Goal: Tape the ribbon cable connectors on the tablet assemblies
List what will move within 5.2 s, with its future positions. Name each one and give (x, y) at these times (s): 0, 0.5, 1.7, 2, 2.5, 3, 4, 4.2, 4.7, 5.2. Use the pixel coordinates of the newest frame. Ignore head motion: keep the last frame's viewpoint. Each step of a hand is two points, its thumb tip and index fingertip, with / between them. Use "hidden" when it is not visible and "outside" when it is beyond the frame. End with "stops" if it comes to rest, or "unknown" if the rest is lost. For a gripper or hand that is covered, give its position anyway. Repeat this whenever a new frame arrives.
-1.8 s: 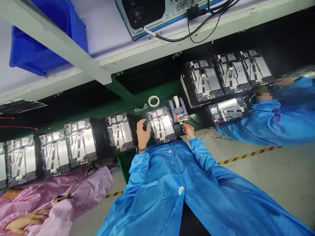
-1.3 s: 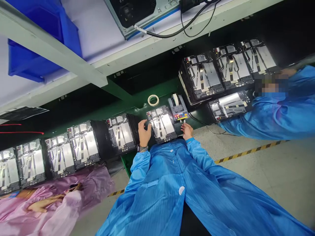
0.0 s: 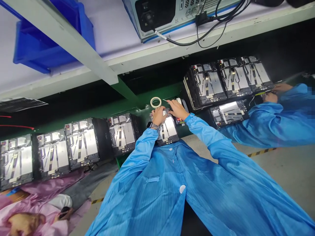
thin metal tweezers: (167, 102) (167, 102) (164, 104) (164, 104) (165, 104) (164, 104) (169, 105) (157, 111) (150, 112) (147, 113)
left hand: (167, 115)/(166, 109) (167, 115)/(165, 109) (167, 115)/(163, 110) (167, 115)/(163, 110) (168, 115)/(163, 110) (168, 115)/(163, 110) (160, 109)/(157, 105) (144, 112)/(142, 110) (153, 121)/(151, 118) (153, 120)/(152, 117)
right hand: (169, 112)/(166, 102) (170, 112)/(166, 102) (171, 113)/(163, 106) (170, 113)/(163, 105) (168, 115)/(164, 104) (167, 115)/(164, 105) (167, 115)/(169, 105) (158, 121)/(157, 111) (156, 117)/(149, 112) (155, 118)/(147, 113)

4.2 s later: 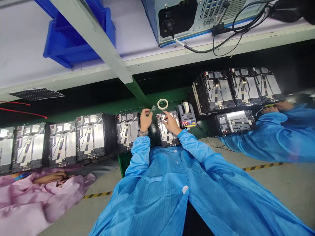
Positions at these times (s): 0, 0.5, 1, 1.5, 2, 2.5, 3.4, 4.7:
thin metal tweezers: (164, 112) (157, 113) (154, 113) (156, 113) (155, 114) (154, 115) (163, 123) (161, 122)
left hand: (151, 112)/(150, 110) (159, 121)/(157, 118) (159, 121)/(158, 118) (160, 121)/(157, 118) (159, 121)/(158, 118) (159, 120)/(157, 118) (159, 120)/(157, 119) (158, 121)/(160, 119)
right hand: (164, 122)/(164, 112) (162, 118)/(157, 112) (162, 119)/(154, 113) (162, 120)/(155, 114) (161, 118)/(154, 114) (161, 118)/(153, 115) (163, 125)/(162, 121) (164, 121)/(161, 121)

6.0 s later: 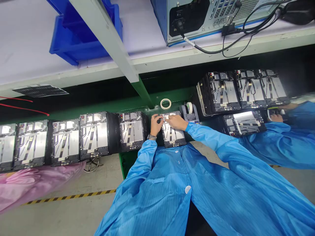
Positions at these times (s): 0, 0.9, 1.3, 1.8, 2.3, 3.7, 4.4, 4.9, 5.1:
silver and black tablet assembly: (173, 129) (171, 129) (132, 129) (129, 130) stops
thin metal tweezers: (168, 118) hidden hidden hidden (192, 131) (180, 107) (177, 110) (173, 109) (174, 108)
small black pressing tool: (159, 121) (133, 132) (117, 138) (119, 138) (163, 124) hidden hidden hidden hidden
left hand: (163, 120)/(163, 118) (167, 137)/(160, 130) (121, 136)/(117, 131) (125, 135)/(117, 131) (166, 124)/(166, 120) (178, 118)/(177, 112) stops
right hand: (170, 122)/(167, 121) (181, 138)/(181, 130) (144, 144)/(143, 131) (157, 139)/(155, 138) (192, 128)/(192, 130) (182, 116)/(180, 106) (182, 117)/(176, 110) (180, 118)/(175, 109) (179, 118)/(174, 107)

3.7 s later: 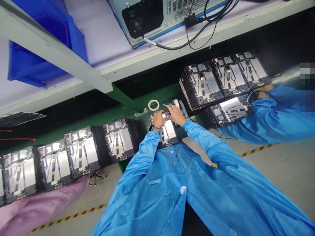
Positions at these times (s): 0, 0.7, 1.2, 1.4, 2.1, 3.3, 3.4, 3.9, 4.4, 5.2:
thin metal tweezers: (166, 106) (164, 109) (160, 109) (160, 108) (164, 101) (166, 119) (163, 118) (151, 116) stops
left hand: (167, 117)/(165, 112) (167, 118)/(164, 113) (166, 118)/(162, 113) (166, 118)/(162, 113) (167, 118)/(163, 113) (150, 113)/(150, 109) (147, 119)/(147, 114) (153, 123)/(151, 121) stops
right hand: (170, 115)/(166, 106) (171, 116)/(164, 110) (168, 118)/(162, 109) (168, 117)/(161, 107) (167, 112)/(164, 100) (166, 126)/(165, 115) (161, 125)/(161, 115) (156, 121)/(150, 115) (155, 121)/(150, 116) (155, 120)/(149, 118)

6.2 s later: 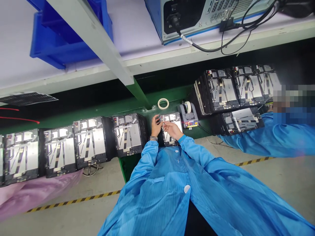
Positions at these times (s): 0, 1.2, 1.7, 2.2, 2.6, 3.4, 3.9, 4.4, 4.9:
silver and black tablet assembly: (171, 129) (171, 129) (171, 129) (171, 129) (172, 129) (125, 133) stops
thin metal tweezers: (165, 123) (166, 120) (170, 119) hidden hidden hidden hidden (191, 131) (190, 130)
left hand: (163, 122)/(159, 115) (163, 121)/(164, 119) (163, 121)/(163, 119) (163, 121)/(161, 117) (171, 135)/(164, 130) (120, 138)/(111, 136) (136, 135)/(129, 128) (166, 131)/(165, 127) (179, 129)/(175, 117)
right hand: (165, 124)/(164, 122) (168, 125)/(164, 121) (172, 123)/(168, 120) (176, 127)/(174, 122) (181, 136)/(184, 128) (136, 151)/(138, 133) (195, 132)/(196, 134) (191, 129)/(192, 130) (190, 128)/(194, 130)

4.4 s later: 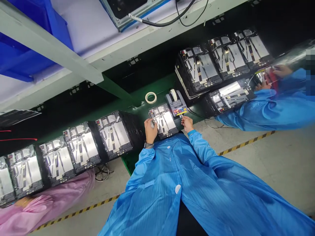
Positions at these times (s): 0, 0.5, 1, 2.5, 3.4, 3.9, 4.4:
thin metal tweezers: (182, 119) (181, 118) (181, 118) (159, 95) (159, 97) (159, 97) (158, 94)
left hand: (156, 123)/(154, 119) (169, 119)/(163, 108) (173, 117)/(163, 103) (163, 109)/(160, 104) stops
right hand: (182, 116)/(183, 117) (181, 115)/(185, 117) (181, 116)/(186, 117) (164, 108)/(159, 95) (165, 108)/(159, 97) (165, 108)/(160, 97) (164, 104)/(159, 94)

